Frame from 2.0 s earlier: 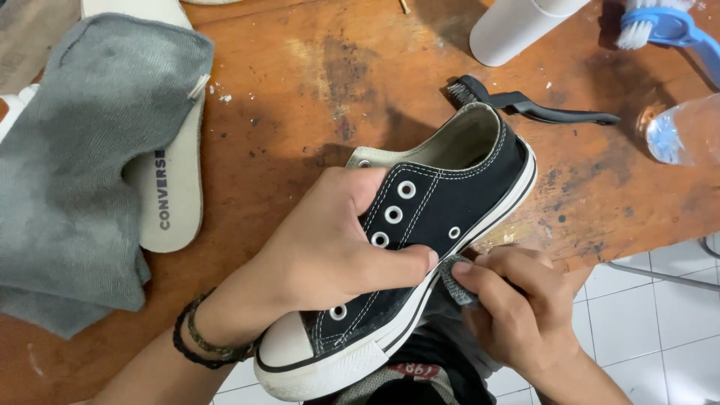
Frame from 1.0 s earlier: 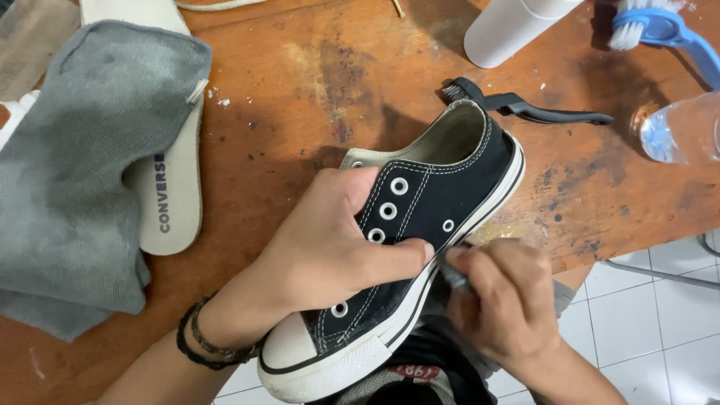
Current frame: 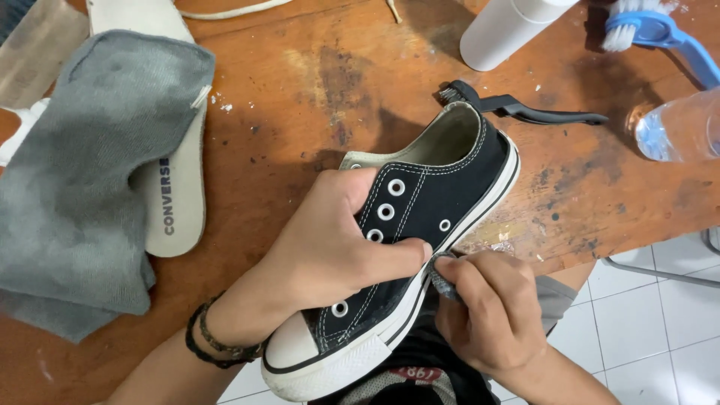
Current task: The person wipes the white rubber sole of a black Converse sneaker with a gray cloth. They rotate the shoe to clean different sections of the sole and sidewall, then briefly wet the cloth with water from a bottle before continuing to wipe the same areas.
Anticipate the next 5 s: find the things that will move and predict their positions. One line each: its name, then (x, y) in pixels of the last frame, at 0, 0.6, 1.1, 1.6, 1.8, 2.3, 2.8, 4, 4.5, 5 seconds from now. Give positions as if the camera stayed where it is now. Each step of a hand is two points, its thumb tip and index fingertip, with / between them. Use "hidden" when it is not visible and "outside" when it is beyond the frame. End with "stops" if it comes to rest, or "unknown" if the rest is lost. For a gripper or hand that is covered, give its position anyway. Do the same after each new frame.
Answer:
black Converse sneaker: (399, 242) (398, 239) (399, 241) (402, 244) (401, 245) (402, 246) (402, 249) (404, 245) (404, 247) (407, 254)
small gray wiping cloth: (446, 281) (453, 266) (449, 274) (449, 283) (451, 280) (456, 273) (461, 269) (458, 272) (437, 301) (433, 306)
right hand: (462, 274)/(459, 252) (463, 266)/(460, 243) (462, 276)/(457, 250) (464, 270)/(458, 253) (461, 262)/(459, 250) (465, 260)/(460, 249) (468, 256)/(466, 244) (464, 265)/(462, 248) (449, 304)/(445, 270) (453, 306)/(446, 273)

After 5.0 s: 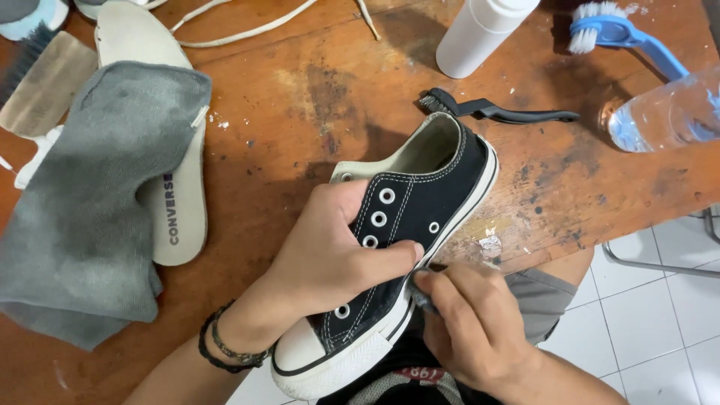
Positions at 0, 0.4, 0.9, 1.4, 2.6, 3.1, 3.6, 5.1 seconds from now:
black Converse sneaker: (393, 247) (390, 242) (391, 242) (393, 240) (393, 239) (392, 241) (395, 245) (393, 232)
small gray wiping cloth: (422, 297) (440, 265) (448, 258) (451, 255) (446, 259) (441, 264) (442, 275) (505, 296)
left hand: (416, 244)/(375, 239) (416, 237)/(378, 235) (416, 237)/(383, 233) (419, 239)/(385, 236) (420, 239)/(384, 236) (418, 241)/(382, 237) (419, 242)/(381, 238) (404, 248)/(412, 221)
right hand: (440, 296)/(433, 266) (453, 263)/(446, 245) (459, 256)/(449, 237) (460, 250)/(454, 236) (458, 257)/(456, 240) (456, 265)/(449, 244) (455, 265)/(453, 247) (529, 255)/(507, 246)

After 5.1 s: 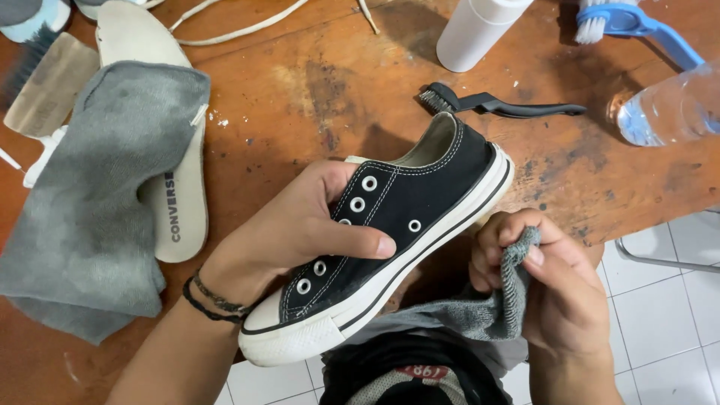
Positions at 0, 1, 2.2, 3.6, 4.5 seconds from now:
black Converse sneaker: (385, 234) (380, 228) (382, 229) (336, 193) (336, 193)
small gray wiping cloth: (501, 298) (459, 320) (467, 316) (448, 333) (466, 321)
left hand: (395, 251)/(406, 222) (385, 229)/(394, 208) (389, 235)/(394, 213) (441, 298)/(436, 308) (465, 313)/(462, 298)
right hand: (525, 257)/(504, 247) (478, 285)/(470, 277) (482, 290)/(463, 245) (469, 322)/(478, 318) (470, 307)/(462, 299)

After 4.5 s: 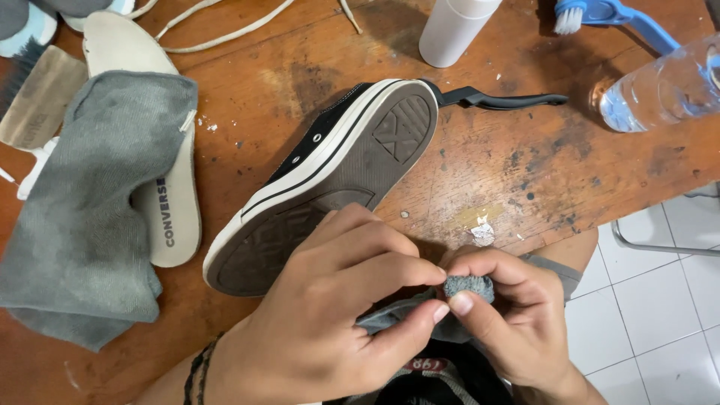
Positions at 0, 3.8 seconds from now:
small gray wiping cloth: (450, 306) outside
right hand: (456, 294)/(449, 286) outside

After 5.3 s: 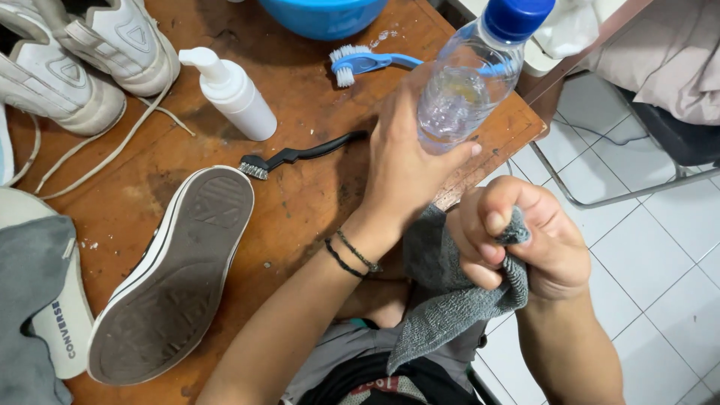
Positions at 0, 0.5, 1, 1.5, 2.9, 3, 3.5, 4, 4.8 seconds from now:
black Converse sneaker: (174, 276) (174, 276) (171, 275) (231, 283) (244, 282) (243, 281) (248, 282) (245, 282) (243, 285)
small gray wiping cloth: (467, 287) (417, 297) (362, 340) (357, 317) (295, 301) (307, 290) (316, 288) (280, 316) (273, 313)
clear water bottle with blue cap: (472, 77) (419, 148) stops
left hand: (474, 151)/(430, 71) (277, 203)/(261, 175) (121, 239)/(77, 296) (204, 287)/(183, 281) (207, 303)/(218, 270) (207, 301)/(220, 264) (230, 298)/(229, 263) (223, 297)/(223, 267) (215, 293)/(224, 265)
right hand: (517, 239)/(496, 231) (455, 286)/(443, 283) (377, 325)/(373, 319) (348, 311)/(346, 299) (303, 299)/(293, 284) (311, 285)/(305, 273) (306, 282)/(311, 273) (293, 315)/(283, 304) (279, 317)/(275, 299)

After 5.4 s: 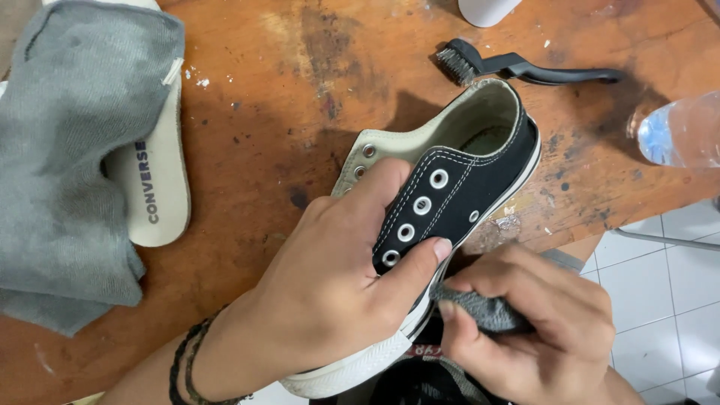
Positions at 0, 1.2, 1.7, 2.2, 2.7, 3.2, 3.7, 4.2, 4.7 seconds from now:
small gray wiping cloth: (478, 309) (491, 288) (492, 277) (468, 288) (454, 268) (462, 262) (452, 280) (448, 288) (454, 277)
left hand: (440, 245)/(413, 211) (446, 245)/(439, 197) (452, 242)/(446, 181) (456, 243)/(450, 181) (459, 238)/(450, 181) (458, 239)/(449, 184) (459, 242)/(451, 178) (468, 243)/(453, 179) (461, 242)/(450, 181)
right hand: (450, 288)/(462, 285) (461, 284)/(468, 271) (465, 277)/(469, 261) (468, 286)/(469, 262) (463, 275)/(474, 257) (479, 278)/(474, 253) (470, 280)/(464, 263) (467, 287)/(459, 264) (470, 287)/(461, 262)

